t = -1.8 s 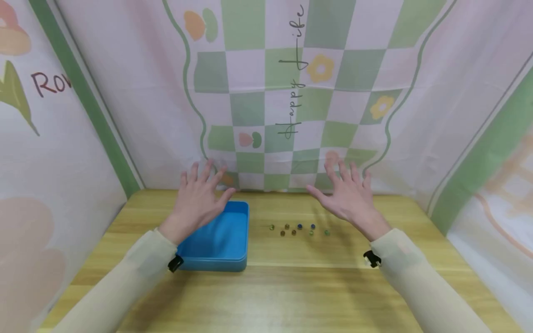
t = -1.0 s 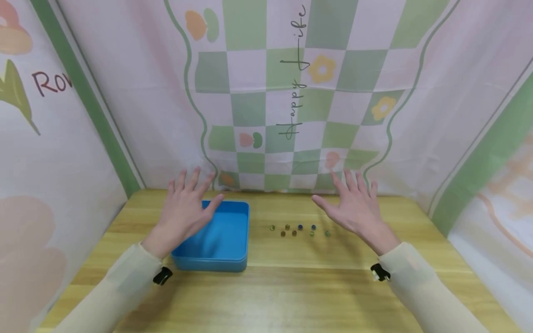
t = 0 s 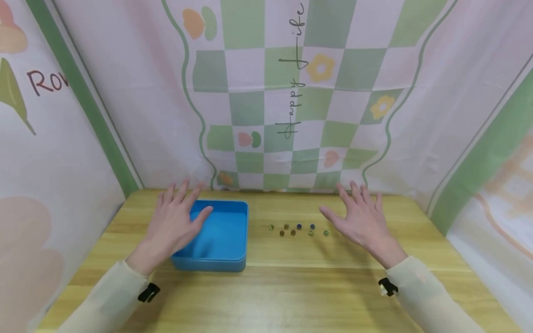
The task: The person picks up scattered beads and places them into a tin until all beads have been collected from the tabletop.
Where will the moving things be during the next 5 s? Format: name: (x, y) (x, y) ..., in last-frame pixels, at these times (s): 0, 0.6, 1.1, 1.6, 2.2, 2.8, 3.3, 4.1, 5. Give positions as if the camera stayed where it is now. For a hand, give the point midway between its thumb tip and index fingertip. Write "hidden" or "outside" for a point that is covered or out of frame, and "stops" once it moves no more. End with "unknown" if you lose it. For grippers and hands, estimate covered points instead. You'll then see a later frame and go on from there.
left hand: (218, 195) (207, 208) (197, 221) (195, 241) (195, 246) (196, 246) (198, 245) stops
right hand: (341, 196) (344, 202) (344, 213) (340, 220) (342, 228) stops

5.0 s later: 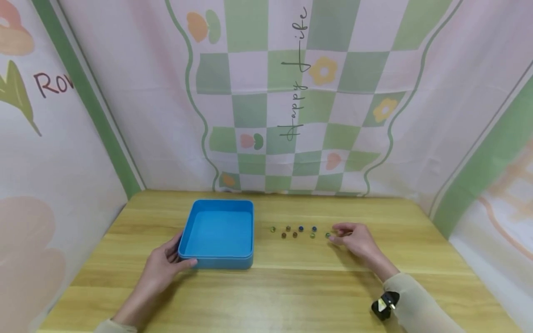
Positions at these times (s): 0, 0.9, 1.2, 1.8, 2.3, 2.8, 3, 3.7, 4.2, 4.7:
green glass bead: (327, 235) (327, 235) (327, 235) (327, 235) (327, 235) (327, 234) (327, 234) (320, 228) (313, 224) (305, 220)
right hand: (342, 233) (340, 234) (340, 234) (339, 236) (340, 236) (339, 235) (338, 235) (331, 230) (324, 227) (317, 222)

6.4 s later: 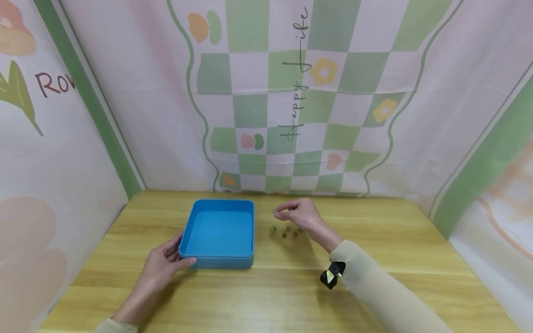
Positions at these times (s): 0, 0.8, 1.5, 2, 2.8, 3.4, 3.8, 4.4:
green glass bead: (275, 212) (262, 209) (250, 208) (241, 208) (227, 209) (219, 210) (213, 212) (209, 213)
right hand: (286, 212) (274, 211) (262, 209) (253, 209) (238, 210) (230, 211) (224, 212) (222, 213)

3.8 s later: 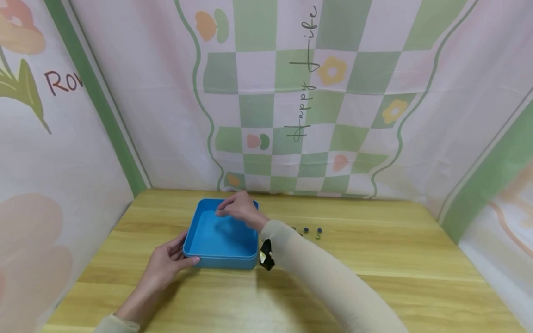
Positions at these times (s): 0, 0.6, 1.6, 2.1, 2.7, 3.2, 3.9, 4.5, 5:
green glass bead: (217, 213) (214, 214) (213, 217) (212, 218) (207, 217) stops
right hand: (228, 212) (226, 213) (226, 216) (224, 217) (229, 209) (256, 205) (304, 214) (325, 224) (331, 229)

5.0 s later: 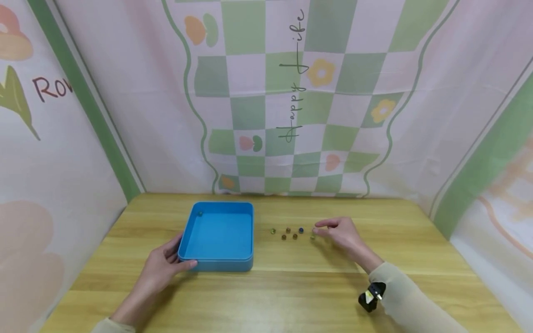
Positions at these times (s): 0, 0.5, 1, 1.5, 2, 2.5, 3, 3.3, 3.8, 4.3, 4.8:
yellow-green glass bead: (312, 237) (312, 237) (312, 237) (313, 236) (313, 236) (312, 235) (309, 233) (308, 233) (300, 229) (291, 225) (277, 222)
right hand: (325, 228) (326, 235) (325, 237) (324, 237) (324, 238) (322, 238) (320, 234) (319, 233) (312, 230) (303, 226) (289, 222)

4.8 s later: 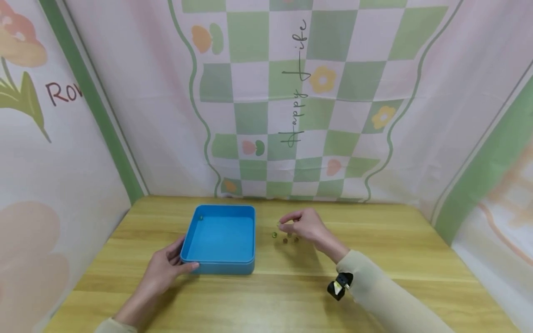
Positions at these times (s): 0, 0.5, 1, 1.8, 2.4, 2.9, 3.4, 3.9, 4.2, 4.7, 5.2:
yellow-green glass bead: (279, 225) (271, 222) (261, 220) (243, 217) (234, 215) (226, 215) (222, 217) (220, 217) (219, 218) (214, 230) (214, 230)
right hand: (291, 225) (283, 224) (272, 220) (254, 217) (245, 216) (238, 217) (234, 217) (231, 217) (231, 218) (230, 218) (245, 216)

